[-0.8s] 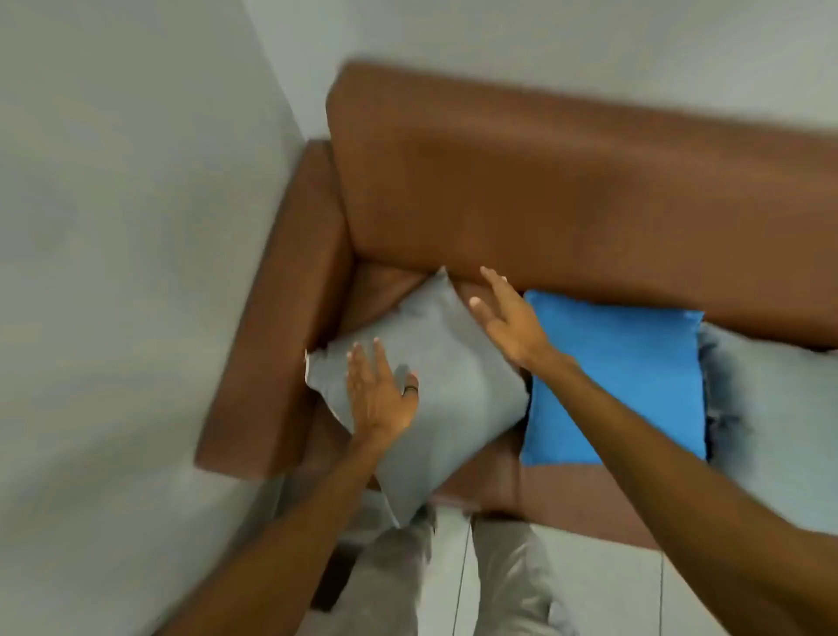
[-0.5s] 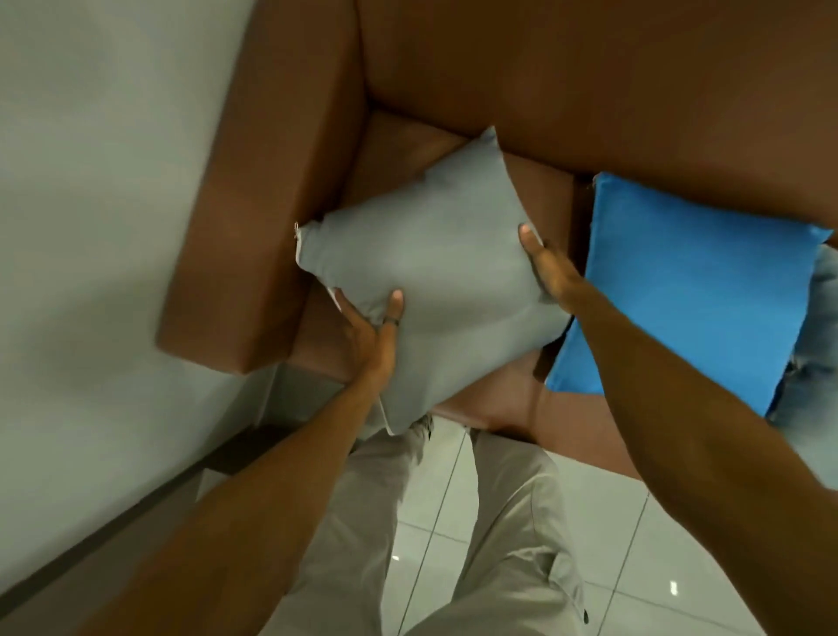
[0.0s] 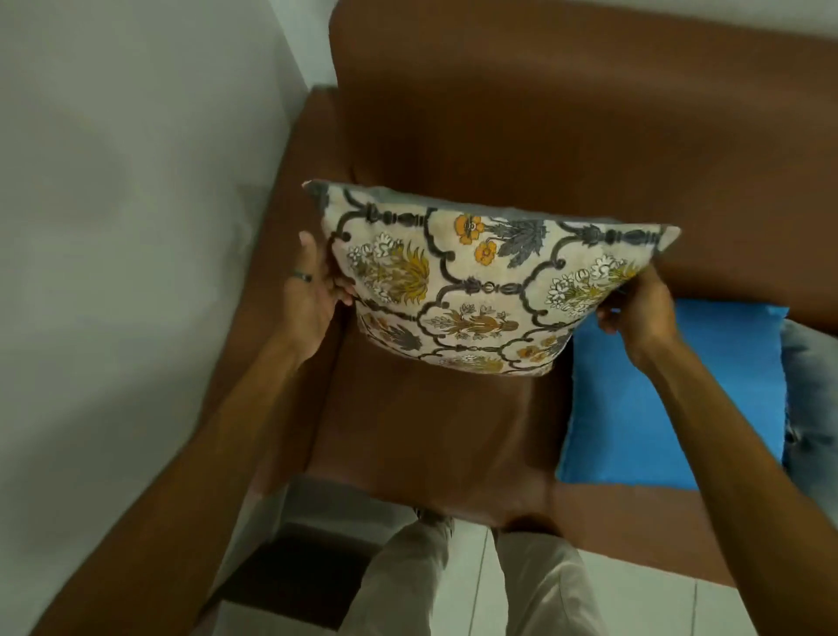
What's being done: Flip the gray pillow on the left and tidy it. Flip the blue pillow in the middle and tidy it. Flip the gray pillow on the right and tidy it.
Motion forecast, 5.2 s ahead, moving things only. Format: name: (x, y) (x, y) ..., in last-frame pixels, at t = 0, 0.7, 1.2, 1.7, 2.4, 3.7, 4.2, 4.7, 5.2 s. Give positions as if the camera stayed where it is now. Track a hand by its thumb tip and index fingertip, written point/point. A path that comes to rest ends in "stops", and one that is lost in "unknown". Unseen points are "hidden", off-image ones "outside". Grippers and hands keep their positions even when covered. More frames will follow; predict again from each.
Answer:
gray pillow with cream floral side: (477, 286) (489, 238) (483, 235) (428, 261) stops
blue pillow with fan-patterned side: (681, 393) (681, 393) (681, 393) (673, 387) (756, 342) (716, 293) stops
gray pillow with cream floral side: (814, 407) (814, 407) (814, 407) (814, 407) (814, 407) (815, 444) outside outside outside
left hand: (316, 238)/(362, 251) (397, 185)/(369, 177) (431, 161)/(377, 132) (623, 401)/(581, 361) (673, 268)/(654, 277) outside/(826, 394) unknown
right hand: (631, 263)/(607, 288) (581, 188)/(602, 179) (584, 173)/(621, 135) (775, 375)/(777, 383) outside outside unknown

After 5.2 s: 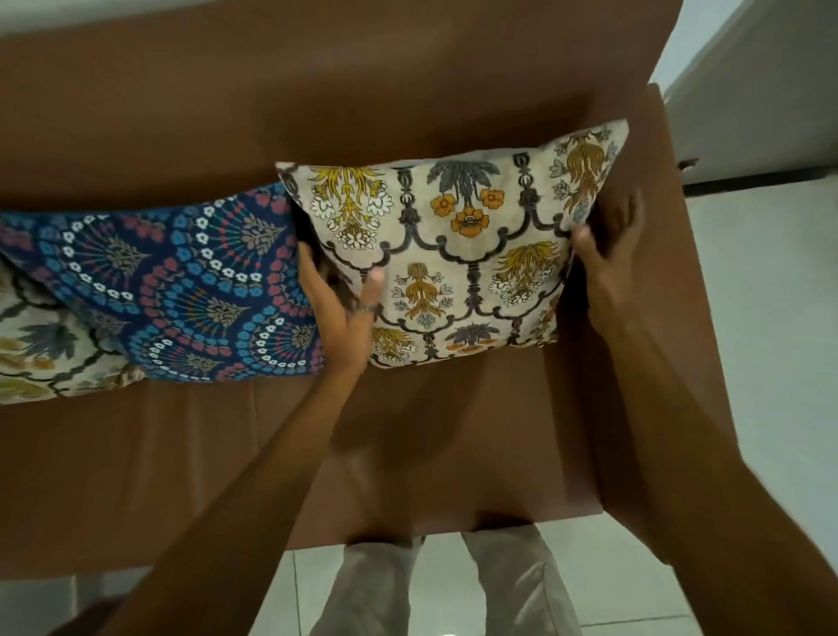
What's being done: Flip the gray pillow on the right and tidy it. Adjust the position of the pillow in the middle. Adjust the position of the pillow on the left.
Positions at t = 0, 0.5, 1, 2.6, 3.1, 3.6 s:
gray pillow with cream floral side: (39, 348) (39, 348) (39, 348) (39, 348) (43, 299) (5, 283)
blue pillow with fan-patterned side: (190, 291) (190, 291) (190, 291) (159, 264) (176, 264) (176, 264)
gray pillow with cream floral side: (456, 252) (452, 236) (467, 212) (290, 347) stops
left hand: (380, 272)/(311, 252) (413, 352)/(379, 301) (452, 318)/(431, 290) (136, 329)/(125, 305) outside outside
right hand: (560, 234)/(618, 203) (516, 269)/(556, 178) (527, 226)/(565, 133) (115, 257)/(203, 186) outside/(35, 334) outside

